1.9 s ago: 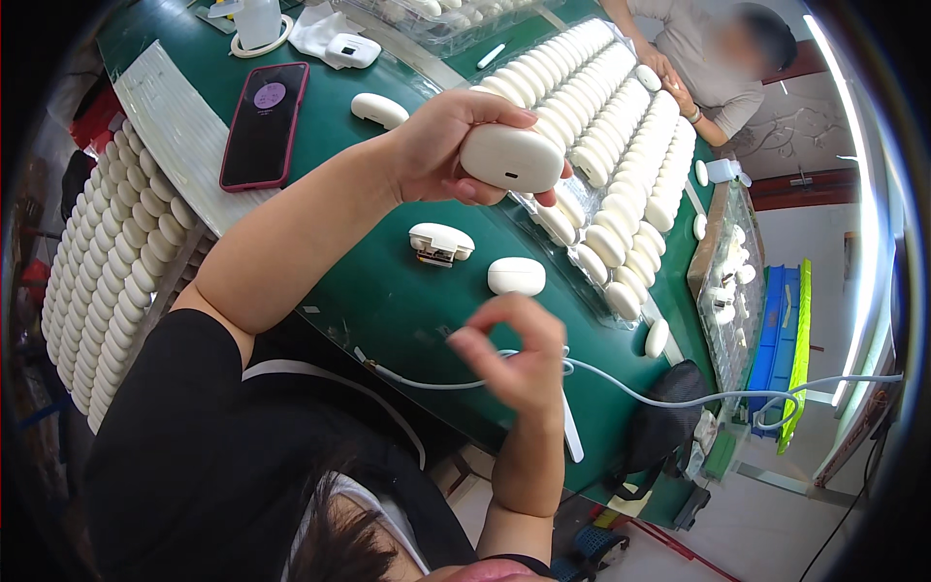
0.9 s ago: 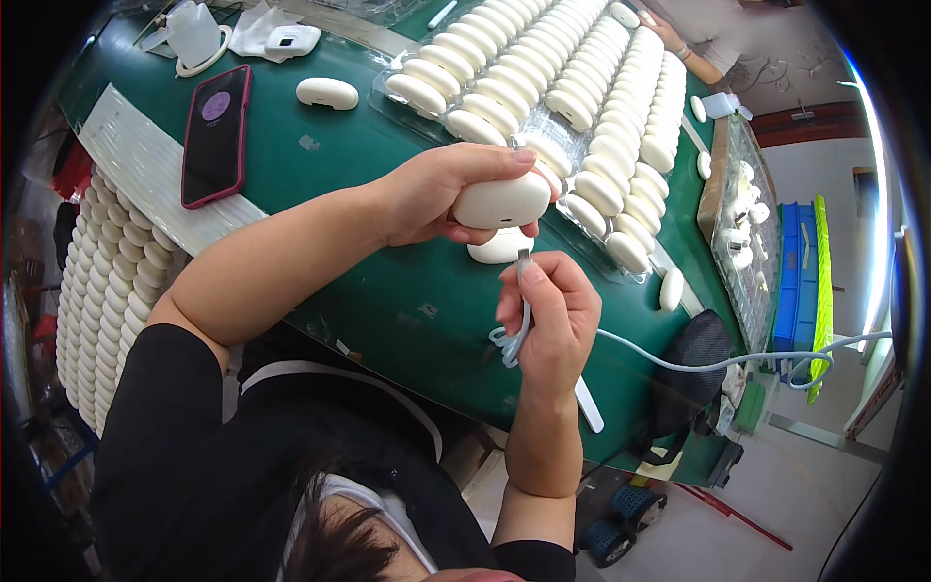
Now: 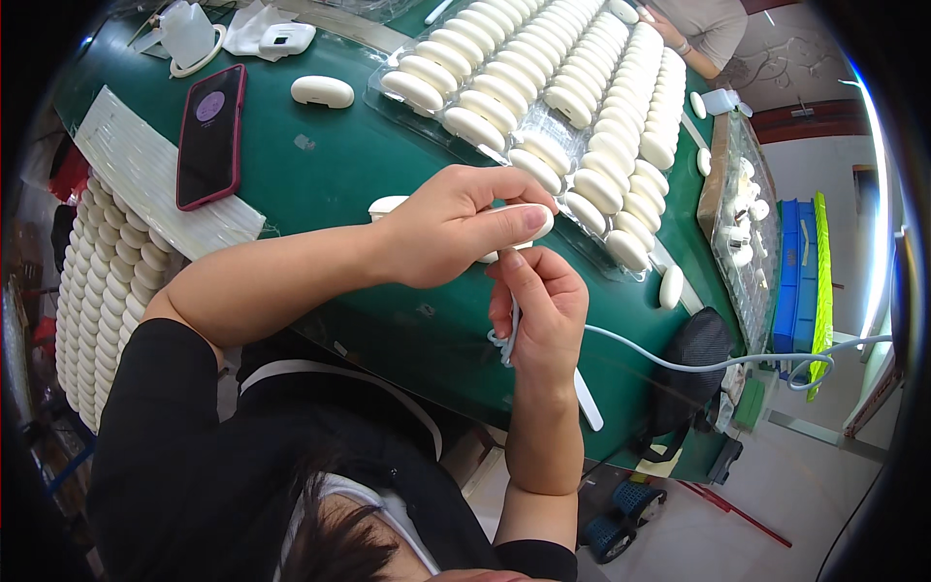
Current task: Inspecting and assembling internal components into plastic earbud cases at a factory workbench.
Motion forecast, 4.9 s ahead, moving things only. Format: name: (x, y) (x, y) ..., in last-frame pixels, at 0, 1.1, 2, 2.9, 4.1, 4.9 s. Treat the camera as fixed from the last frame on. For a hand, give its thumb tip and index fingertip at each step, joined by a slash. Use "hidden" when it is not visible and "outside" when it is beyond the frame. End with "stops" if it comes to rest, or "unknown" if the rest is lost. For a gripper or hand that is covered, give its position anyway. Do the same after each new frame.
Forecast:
white oval earbud case: (529, 223) (498, 209) (443, 64) (458, 85) (456, 66) (450, 59)
light blue charging cable: (505, 339) (505, 317) (559, 326) (543, 329) stops
left hand: (535, 217)/(551, 216) (517, 161)/(547, 211) (455, 39)/(475, 61) (470, 38)/(465, 87) outside/(475, 53) outside/(471, 43)
right hand: (512, 251)/(493, 270) (452, 301)/(468, 261) (447, 293)/(447, 329) (395, 312)/(420, 302) (399, 314)/(420, 300) unknown

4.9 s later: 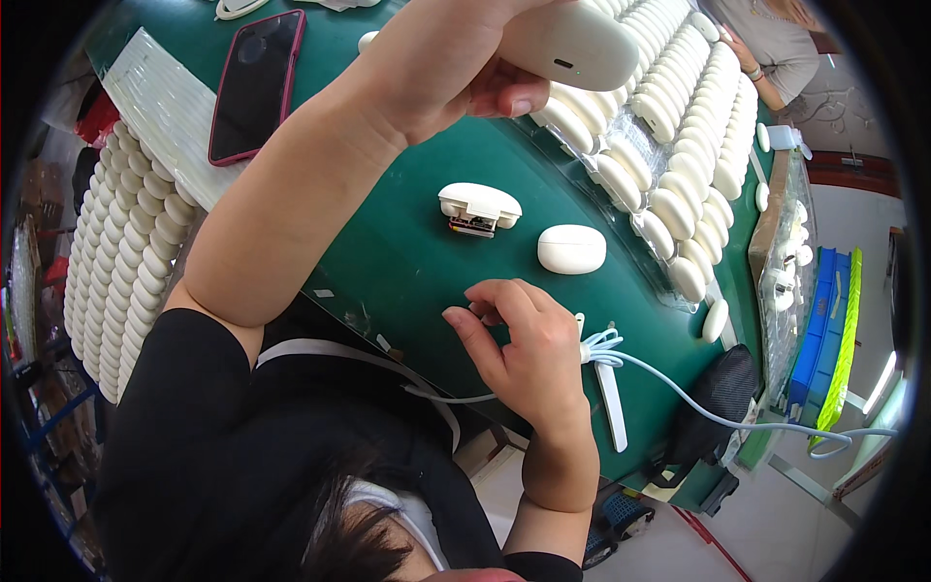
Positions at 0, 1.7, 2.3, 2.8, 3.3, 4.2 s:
white oval earbud case: (570, 45) (511, 8) (512, 8) (520, 13) (550, 33) (610, 91)
left hand: outside/(590, 33) outside/(531, 0) outside/(530, 1) outside/(539, 3) outside/(566, 21) (590, 20)/(609, 99)

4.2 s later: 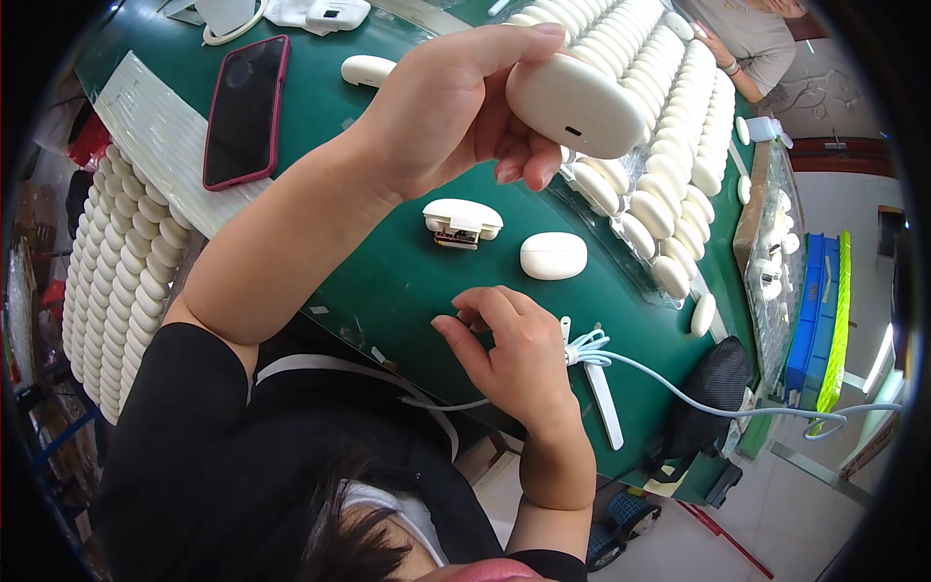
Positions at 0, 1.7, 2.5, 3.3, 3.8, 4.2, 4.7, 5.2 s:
white oval earbud case: (575, 105) (534, 80) (527, 77) (510, 65) (511, 65) (501, 60) (529, 80) (518, 70)
left hand: (551, 38)/(575, 111) (515, 31)/(537, 79) (506, 27)/(533, 73) (490, 23)/(517, 58) (489, 14)/(502, 50) (480, 8)/(501, 49) (504, 24)/(527, 67) (493, 21)/(518, 59)
right hand: (444, 321)/(465, 307) (441, 319)/(464, 307) (439, 319)/(462, 309) (434, 400)/(432, 374) (437, 415)/(431, 376) (432, 411)/(425, 371) (438, 414)/(434, 373) (428, 404)/(427, 364)

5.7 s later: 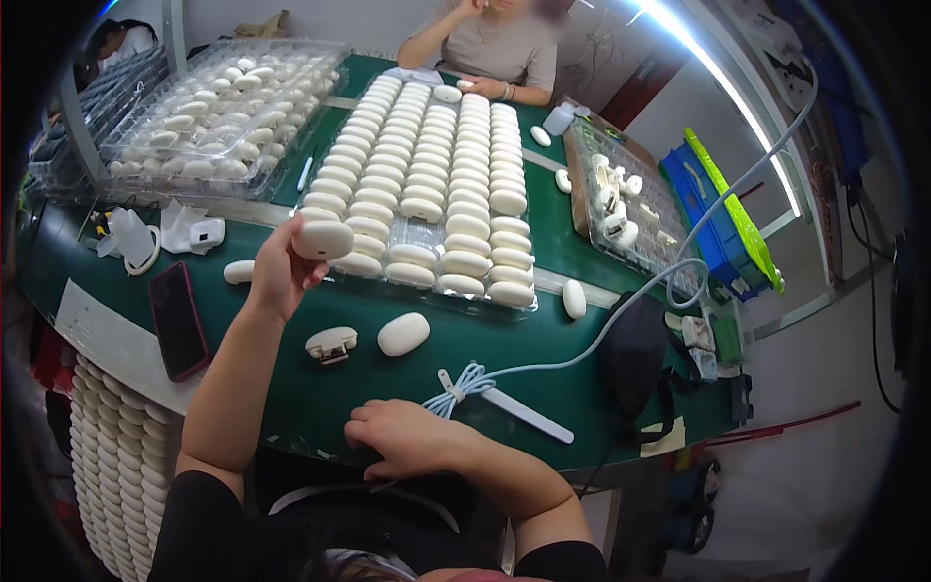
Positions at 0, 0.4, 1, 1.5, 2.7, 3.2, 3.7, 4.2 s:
white oval earbud case: (323, 240) (353, 226) (368, 219) (347, 249) (340, 249) (361, 242) (373, 247) (347, 246)
left hand: (289, 214)/(317, 225) (319, 207)/(342, 226) (337, 212)/(360, 230) (320, 228)/(347, 234) (316, 226)/(342, 239) (337, 225)/(351, 237) (342, 226)/(362, 241) (319, 228)/(352, 233)
right hand: (370, 474)/(359, 446) (374, 462)/(370, 435) (367, 459)/(370, 434) (358, 459)/(363, 438) (351, 456)/(357, 436) (365, 450)/(368, 432) (367, 453)/(371, 434) (353, 455)/(362, 435)

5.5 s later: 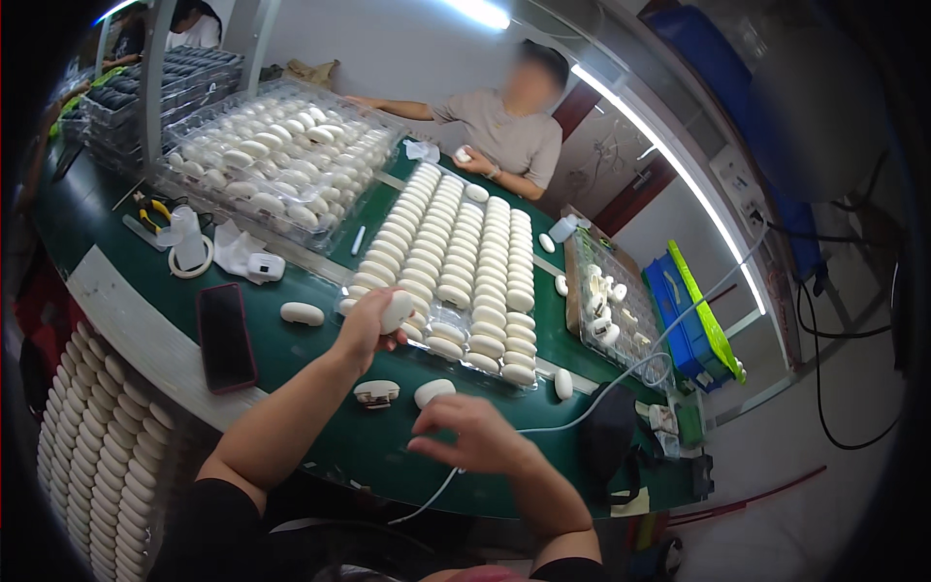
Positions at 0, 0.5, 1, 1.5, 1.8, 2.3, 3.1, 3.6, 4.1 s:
white oval earbud case: (396, 310) (412, 313) (413, 312) (391, 309) (374, 304) (356, 294) hidden hidden (446, 282)
left hand: (384, 287)/(402, 290) (396, 291)/(414, 296) (400, 293)/(419, 296) (384, 282)/(400, 288) (373, 278)/(392, 286) (362, 266)/(372, 269) (321, 259)/(319, 273) (373, 246)/(379, 259) (449, 255)/(450, 272)
right hand: (415, 443)/(423, 429) (464, 62)/(486, 45) (449, 51)/(473, 41) (547, 331)/(585, 294) (731, 432)/(733, 425) (723, 463)/(720, 465) (770, 373)/(777, 374) (776, 380)/(783, 381) (764, 395)/(767, 386)

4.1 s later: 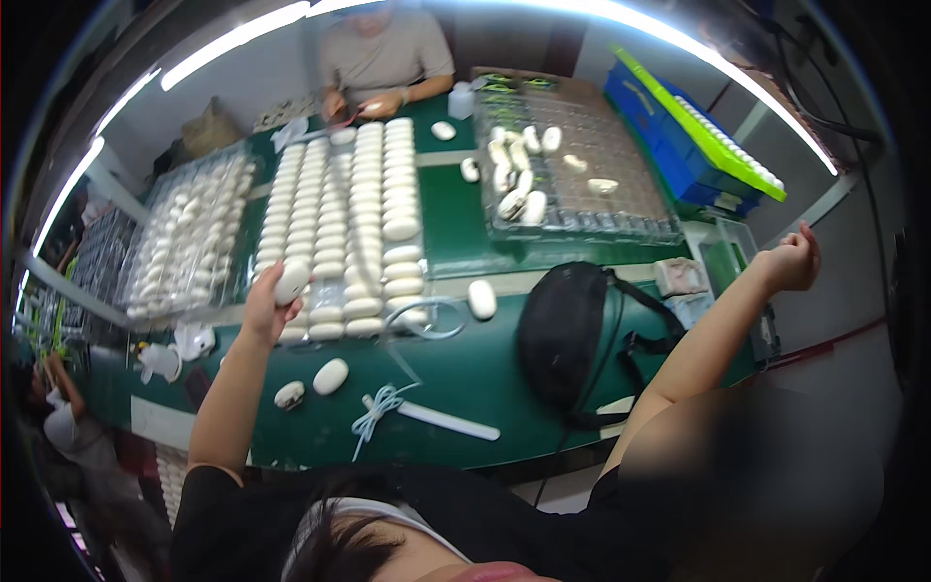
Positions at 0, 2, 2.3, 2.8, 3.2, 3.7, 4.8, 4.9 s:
white oval earbud case: (330, 377) (330, 377) (330, 377) (330, 377) (333, 378) (322, 372) (313, 369) (312, 366)
left hand: (276, 262)/(293, 270) (260, 337)/(254, 330) (258, 335)/(256, 333) (261, 334)/(261, 332) (269, 339)/(269, 338) (307, 380)/(310, 353) (306, 380)/(302, 354) (305, 377)/(302, 350)
right hand: (798, 236)/(799, 222) (415, 224)/(411, 215) (430, 246)/(437, 238) (429, 301)/(437, 281) (343, 395)/(319, 371) (323, 386)/(309, 356) (317, 385)/(310, 351) (317, 382)/(311, 348)

